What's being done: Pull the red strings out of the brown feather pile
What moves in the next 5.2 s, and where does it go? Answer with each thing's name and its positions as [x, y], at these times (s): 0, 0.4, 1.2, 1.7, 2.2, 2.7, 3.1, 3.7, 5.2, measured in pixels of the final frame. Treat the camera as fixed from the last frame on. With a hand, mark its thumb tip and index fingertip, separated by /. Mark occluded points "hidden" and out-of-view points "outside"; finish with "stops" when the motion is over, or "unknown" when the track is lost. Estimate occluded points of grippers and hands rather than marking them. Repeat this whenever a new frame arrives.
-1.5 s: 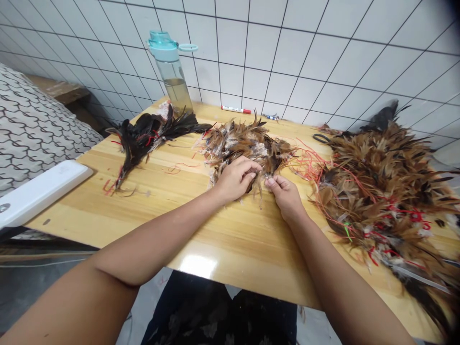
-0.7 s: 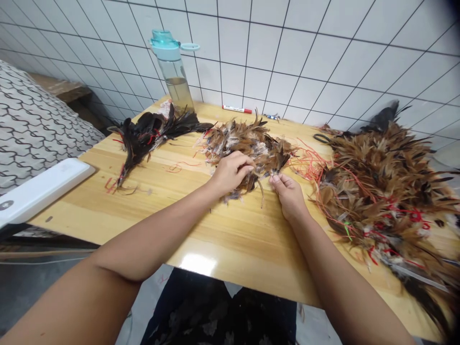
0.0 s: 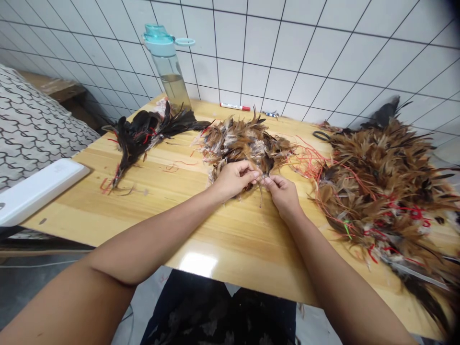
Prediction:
left hand: [262, 173]/[259, 176] [261, 174]/[259, 176] [258, 175]/[258, 176] [248, 177]/[256, 178] [252, 164]/[250, 165] [255, 166]/[250, 166] [255, 169]/[252, 168] [254, 172]/[255, 168] [262, 177]/[257, 178]

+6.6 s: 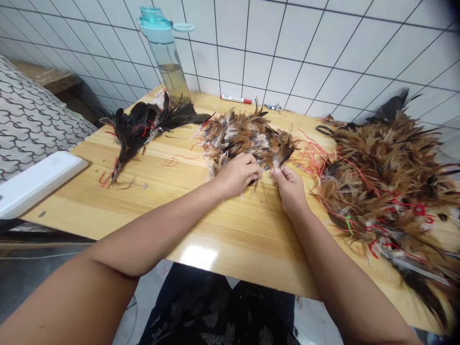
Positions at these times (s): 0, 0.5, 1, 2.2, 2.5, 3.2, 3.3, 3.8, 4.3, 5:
small bunch of brown feathers: hidden [269, 159] [265, 160] [274, 155] [269, 159] [268, 160] [271, 158] [300, 152] [287, 151] [268, 160]
left hand: [256, 174]/[260, 178] [260, 169]/[257, 166] [262, 172]/[259, 172] [256, 169]/[256, 172] [258, 168]/[255, 171] [261, 170]/[257, 169] [256, 165]/[254, 164] [255, 164]/[256, 163] [259, 169]/[259, 172] [262, 170]/[259, 169]

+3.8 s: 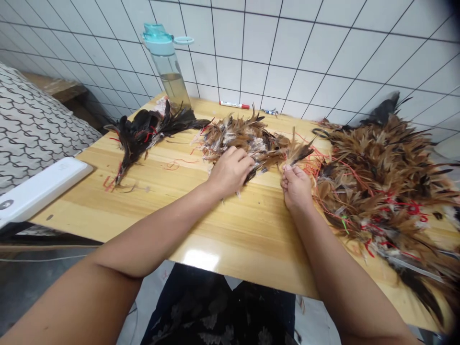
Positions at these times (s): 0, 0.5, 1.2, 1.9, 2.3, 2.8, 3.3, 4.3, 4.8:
small bunch of brown feathers: [295, 154] [283, 154] [266, 163] [263, 165] [262, 167] [262, 167] [261, 167] stops
left hand: [252, 167]/[253, 166] [257, 171]/[257, 174] [259, 172]/[256, 172] [261, 176]/[257, 174] [261, 177]/[256, 179] [262, 180]/[263, 178] [262, 179]/[260, 177] [264, 178]/[260, 175] [267, 182]/[264, 179]
right hand: [283, 163]/[283, 170] [277, 168]/[274, 173] [265, 176]/[265, 183] [260, 179]/[264, 186] [261, 180]/[264, 188] [261, 180]/[261, 189] [259, 181]/[256, 188] [257, 183]/[260, 191] [256, 183]/[258, 191]

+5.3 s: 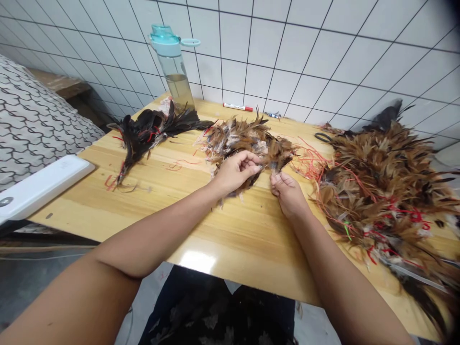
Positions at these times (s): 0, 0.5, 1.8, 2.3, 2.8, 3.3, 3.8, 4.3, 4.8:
small bunch of brown feathers: [277, 156] [284, 156] [277, 157] [273, 160] [269, 163] [265, 166] [264, 166] [271, 161] [267, 163]
left hand: [260, 170]/[259, 164] [249, 184]/[246, 184] [246, 194]/[244, 193] [253, 171]/[254, 170] [264, 171]/[256, 169] [266, 175]/[261, 171] [264, 177]/[262, 173] [237, 193]/[244, 196] [249, 182]/[252, 186]

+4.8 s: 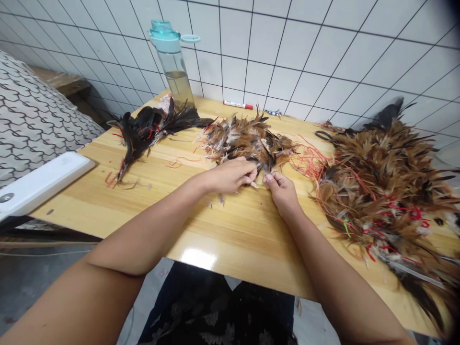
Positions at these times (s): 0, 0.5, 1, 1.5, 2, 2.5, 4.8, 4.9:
left hand: [249, 179]/[252, 183] [255, 174]/[255, 177] [259, 175]/[256, 177] [230, 188]/[237, 189] [243, 176]/[246, 178] [253, 174]/[253, 179] [243, 172]/[243, 173] [250, 164]/[247, 163]

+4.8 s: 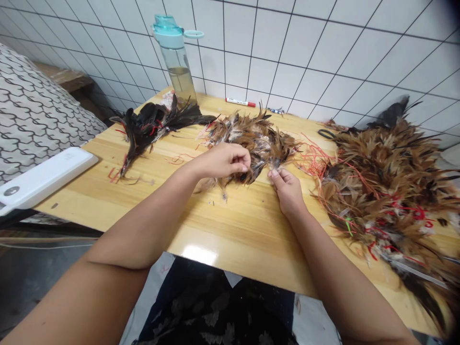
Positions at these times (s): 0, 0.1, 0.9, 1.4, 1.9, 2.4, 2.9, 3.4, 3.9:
small bunch of brown feathers: [277, 154] [276, 154] [268, 160] [270, 158] [273, 156] [268, 159] [264, 163] [267, 161] [269, 159]
left hand: [245, 169]/[246, 170] [252, 161]/[250, 160] [262, 168]/[261, 169] [256, 159]/[258, 152] [223, 193]/[230, 197] [257, 169]/[255, 173] [258, 173]/[254, 174] [228, 152]/[229, 152] [210, 179]/[219, 182]
right hand: [272, 169]/[268, 177] [270, 170]/[268, 177] [263, 174]/[262, 180] [265, 173]/[264, 178] [266, 173]/[265, 178] [264, 175]/[264, 180] [259, 178]/[260, 183] [263, 175]/[265, 184] [263, 174]/[264, 180]

